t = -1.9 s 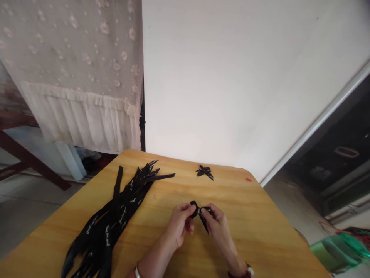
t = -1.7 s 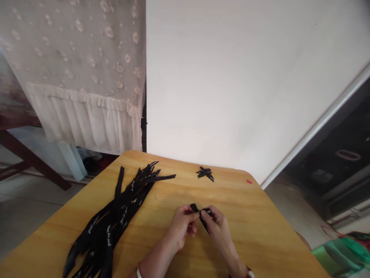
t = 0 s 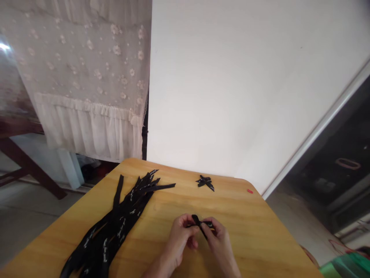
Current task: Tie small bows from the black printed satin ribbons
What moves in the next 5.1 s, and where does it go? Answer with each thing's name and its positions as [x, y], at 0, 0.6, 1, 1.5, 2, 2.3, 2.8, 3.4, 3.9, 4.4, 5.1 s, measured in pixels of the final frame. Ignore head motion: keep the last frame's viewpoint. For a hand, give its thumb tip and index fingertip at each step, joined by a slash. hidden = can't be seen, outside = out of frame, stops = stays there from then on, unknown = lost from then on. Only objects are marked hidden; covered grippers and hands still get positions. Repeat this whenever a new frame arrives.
black printed satin ribbon bow: [199, 223] [201, 224] [200, 226] [201, 224] [197, 222] [197, 223] [204, 234] [203, 237] [203, 231] [199, 225] [200, 223]
left hand: [200, 226]/[197, 224] [202, 227]/[200, 227] [199, 220]/[195, 222] [203, 227]/[199, 226] [198, 221]/[193, 223] [197, 221]/[192, 219] [204, 234]/[202, 231] [207, 237]/[210, 236] [203, 229]/[203, 226] [199, 222]/[197, 224] [199, 222]/[196, 221]
right hand: [201, 222]/[201, 226] [201, 222]/[201, 229] [201, 223]/[201, 229] [202, 222]/[202, 228] [199, 229]/[197, 227] [203, 230]/[199, 227] [208, 219]/[203, 225] [203, 226]/[203, 231] [210, 216]/[205, 224] [205, 220]/[208, 234] [207, 218]/[211, 232]

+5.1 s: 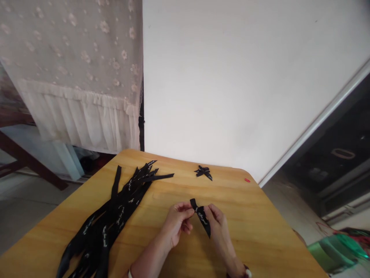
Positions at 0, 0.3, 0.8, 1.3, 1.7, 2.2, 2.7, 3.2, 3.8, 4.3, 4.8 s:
left hand: [196, 209]/[194, 208] [197, 210]/[192, 213] [193, 207]/[191, 204] [196, 211]/[193, 211] [194, 210]/[191, 209] [199, 216]/[195, 215] [195, 205]/[195, 212] [192, 207]/[188, 208] [194, 210]/[190, 210] [190, 202]/[193, 210] [194, 208]/[190, 211]
right hand: [205, 206]/[208, 218] [201, 207]/[198, 214] [203, 208]/[204, 214] [201, 209]/[199, 213] [203, 208]/[202, 206] [197, 212]/[199, 218] [197, 211]/[199, 217] [195, 214]/[197, 218] [199, 211]/[198, 215] [201, 209]/[203, 218] [205, 205]/[201, 215]

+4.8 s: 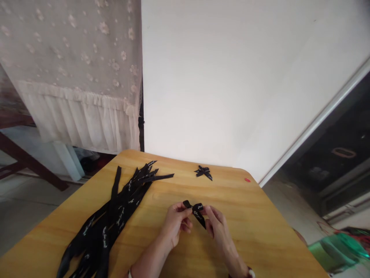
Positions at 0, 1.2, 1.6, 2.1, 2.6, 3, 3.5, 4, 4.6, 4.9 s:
black printed satin ribbon bow: [194, 208] [194, 210] [196, 213] [195, 215] [202, 223] [201, 226] [201, 227] [196, 214] [197, 213] [201, 210]
left hand: [194, 209]/[190, 211] [194, 211]/[192, 210] [197, 212]/[197, 212] [193, 205]/[192, 210] [203, 223]/[204, 219] [205, 223]/[208, 224] [204, 222]/[207, 225] [196, 211]/[196, 212] [197, 211]/[193, 214] [191, 205]/[191, 207]
right hand: [205, 205]/[201, 215] [206, 205]/[204, 218] [200, 210]/[204, 221] [200, 210]/[204, 221] [204, 207]/[203, 218] [199, 215]/[199, 220] [197, 214]/[200, 222] [204, 207]/[202, 218] [197, 214]/[200, 220] [203, 209]/[204, 214]

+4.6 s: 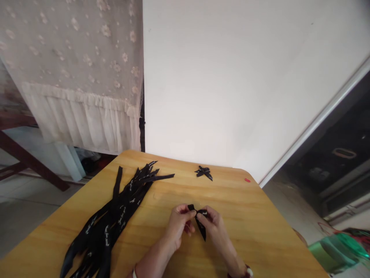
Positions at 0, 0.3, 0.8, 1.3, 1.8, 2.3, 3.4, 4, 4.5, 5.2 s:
left hand: [198, 210]/[193, 213] [191, 205]/[192, 206] [198, 215]/[195, 213] [196, 211]/[192, 211] [196, 208]/[191, 207] [194, 207]/[192, 208] [194, 207]/[189, 207] [197, 211]/[194, 211] [192, 204]/[192, 211] [199, 213]/[195, 213]
right hand: [197, 214]/[201, 219] [203, 209]/[204, 214] [198, 213]/[200, 219] [197, 215]/[198, 219] [197, 213]/[196, 216] [198, 212]/[196, 216] [198, 216]/[198, 221] [199, 211]/[201, 219] [199, 212]/[202, 220] [202, 210]/[204, 219]

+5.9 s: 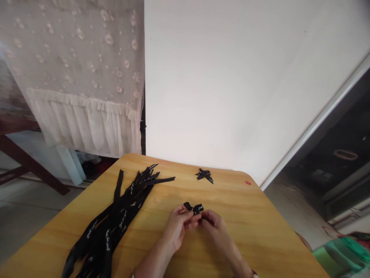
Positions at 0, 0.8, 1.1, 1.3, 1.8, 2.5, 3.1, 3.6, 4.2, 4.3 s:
black printed satin ribbon bow: [194, 209] [203, 224] [202, 227] [203, 231] [202, 230] [199, 218] [197, 217] [199, 215] stops
left hand: [195, 211]/[192, 209] [206, 224]/[207, 223] [207, 224]/[211, 226] [207, 225]/[211, 226] [207, 224]/[210, 227] [200, 215]/[199, 215] [196, 209]/[197, 214] [201, 216]/[198, 215] stops
right hand: [201, 219]/[198, 218] [205, 212]/[201, 218] [200, 219]/[198, 222] [200, 219]/[198, 223] [198, 217]/[197, 222] [201, 213]/[205, 224] [202, 212]/[206, 224] [201, 214]/[204, 222] stops

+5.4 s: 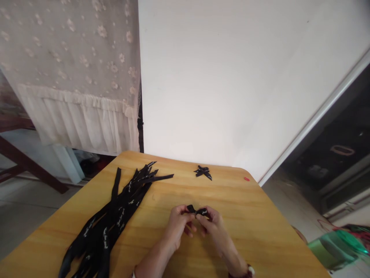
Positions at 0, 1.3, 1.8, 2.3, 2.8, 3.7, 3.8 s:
left hand: [196, 214]/[194, 213] [194, 207]/[191, 210] [198, 214]/[195, 213] [195, 211]/[190, 210] [197, 214]/[193, 213] [194, 206]/[193, 210] [196, 208]/[195, 211]

